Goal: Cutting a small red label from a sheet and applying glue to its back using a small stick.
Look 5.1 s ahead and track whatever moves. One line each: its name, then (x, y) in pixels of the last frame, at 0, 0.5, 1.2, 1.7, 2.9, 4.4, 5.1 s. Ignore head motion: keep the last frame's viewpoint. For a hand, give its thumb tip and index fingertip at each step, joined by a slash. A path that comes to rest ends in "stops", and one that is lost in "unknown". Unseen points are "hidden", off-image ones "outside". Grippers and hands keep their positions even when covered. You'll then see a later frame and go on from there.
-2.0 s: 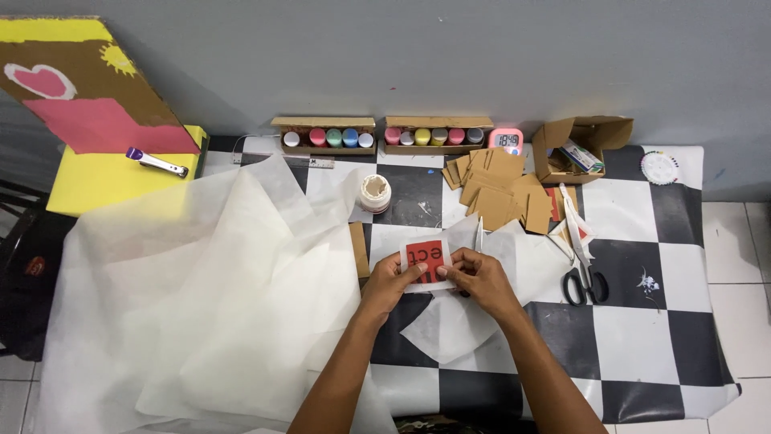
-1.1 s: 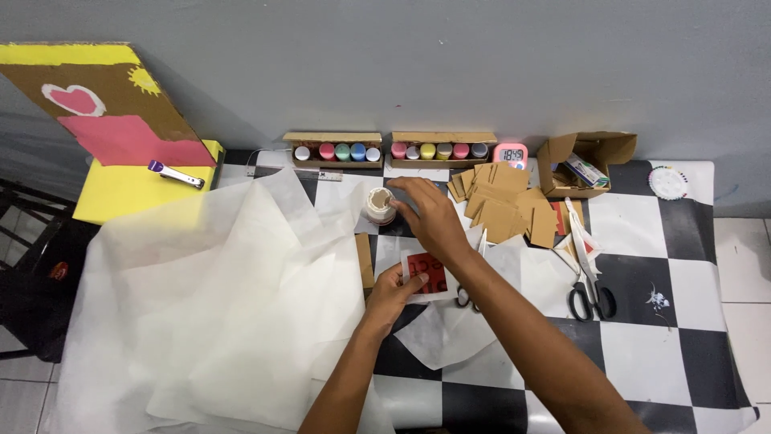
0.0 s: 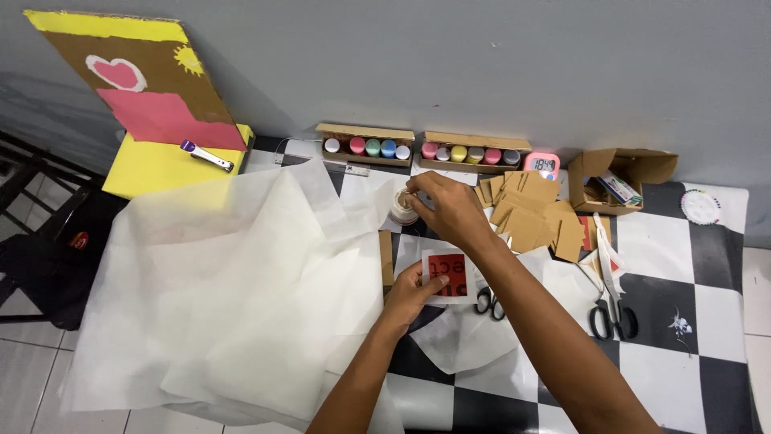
small wooden stick: (408, 197) (408, 197) (447, 190) (491, 263) (469, 276) (469, 277) (463, 276)
right hand: (410, 199)/(411, 195) (408, 200)/(410, 198) (472, 178)/(489, 162) (517, 272)/(522, 265) (494, 292)/(498, 289) (489, 295)/(497, 293) (481, 292)/(489, 293)

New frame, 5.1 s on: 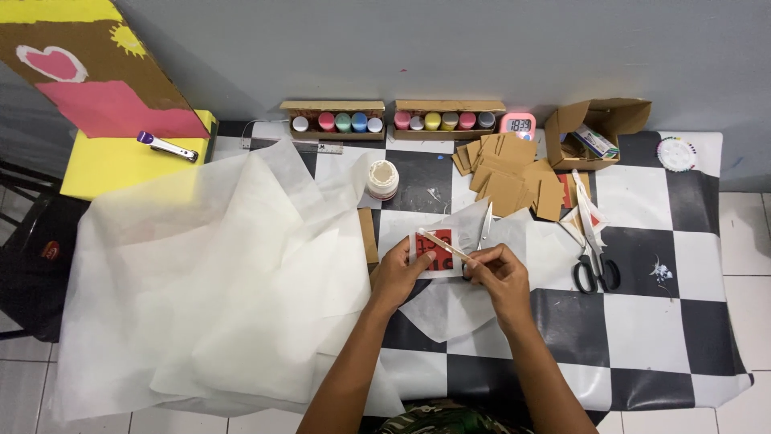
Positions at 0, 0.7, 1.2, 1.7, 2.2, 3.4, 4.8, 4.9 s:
small wooden stick: (449, 247) (455, 250) (463, 248) (448, 250) (465, 251) (452, 248) (460, 248) (459, 248)
right hand: (468, 261)/(476, 261) (471, 265)/(481, 265) (482, 266)/(492, 267) (465, 268)/(475, 268) (482, 268)/(491, 271) (469, 266)/(479, 266) (481, 265)/(488, 267) (479, 265)/(484, 266)

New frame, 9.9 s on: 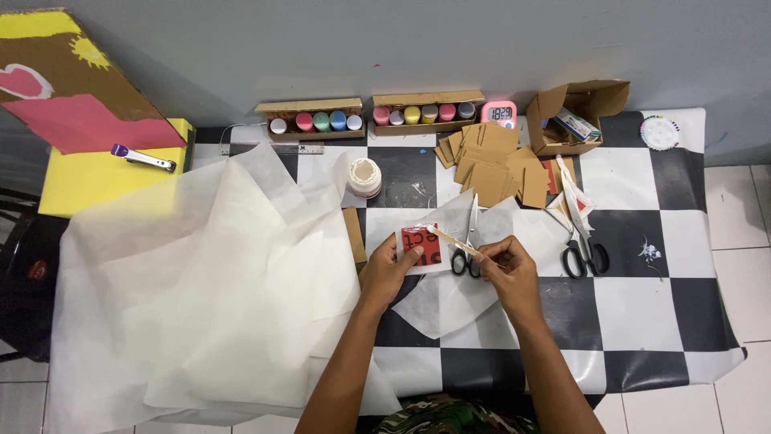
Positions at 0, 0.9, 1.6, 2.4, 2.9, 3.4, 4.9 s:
small wooden stick: (455, 241) (458, 238) (463, 241) (464, 242) (434, 243) (449, 240) (453, 235)
right hand: (476, 256)/(485, 256) (478, 252)/(486, 251) (480, 255)/(490, 254) (481, 255)/(491, 254) (455, 255)/(465, 253) (469, 255)/(480, 254) (470, 246)/(479, 245)

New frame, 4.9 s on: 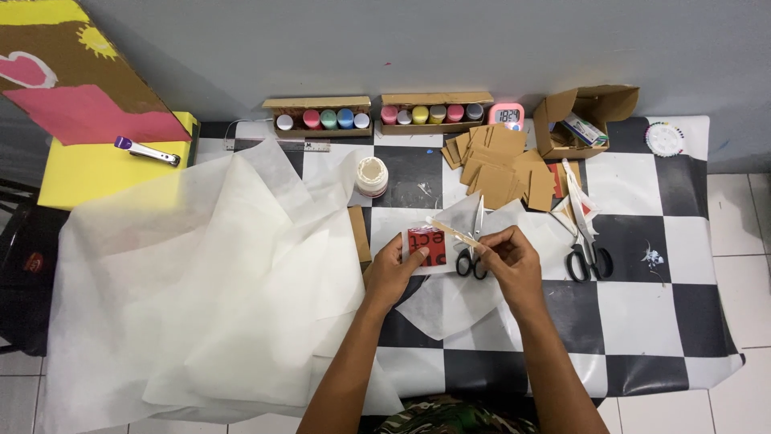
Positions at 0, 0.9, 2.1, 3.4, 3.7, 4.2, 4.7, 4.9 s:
small wooden stick: (459, 236) (446, 243) (442, 243) (426, 181) (394, 162) (375, 166) stops
right hand: (476, 247)/(485, 246) (467, 256)/(475, 251) (462, 256)/(469, 250) (450, 185)/(460, 182) (412, 163)/(415, 157) (382, 162)/(380, 159) (445, 184)/(452, 172) (470, 220)/(468, 213)

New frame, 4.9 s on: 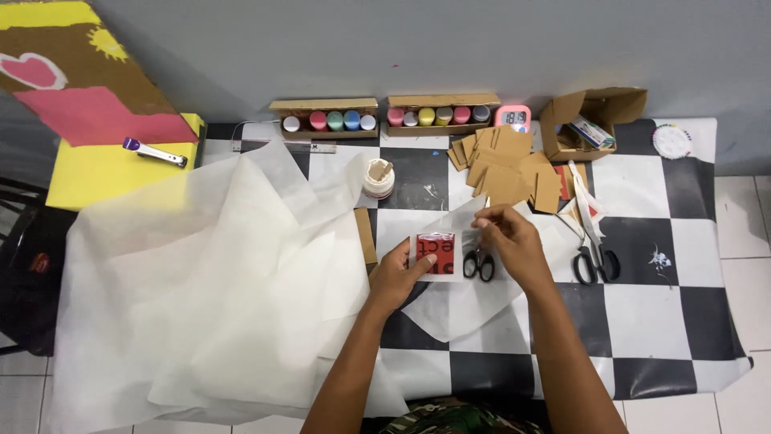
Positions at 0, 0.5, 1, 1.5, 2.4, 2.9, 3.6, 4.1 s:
left hand: (431, 259)/(431, 248) (438, 262)/(440, 251) (443, 268)/(445, 255) (437, 257)/(436, 245) (438, 253)/(433, 240) (441, 254)/(434, 241) (438, 251)/(434, 240) (444, 264)/(441, 257)
right hand: (477, 223)/(475, 216) (445, 232)/(442, 244) (445, 234)/(443, 246) (462, 212)/(446, 230) (450, 249)/(450, 240) (450, 249)/(452, 240) (450, 248)/(452, 240) (453, 220)/(447, 239)

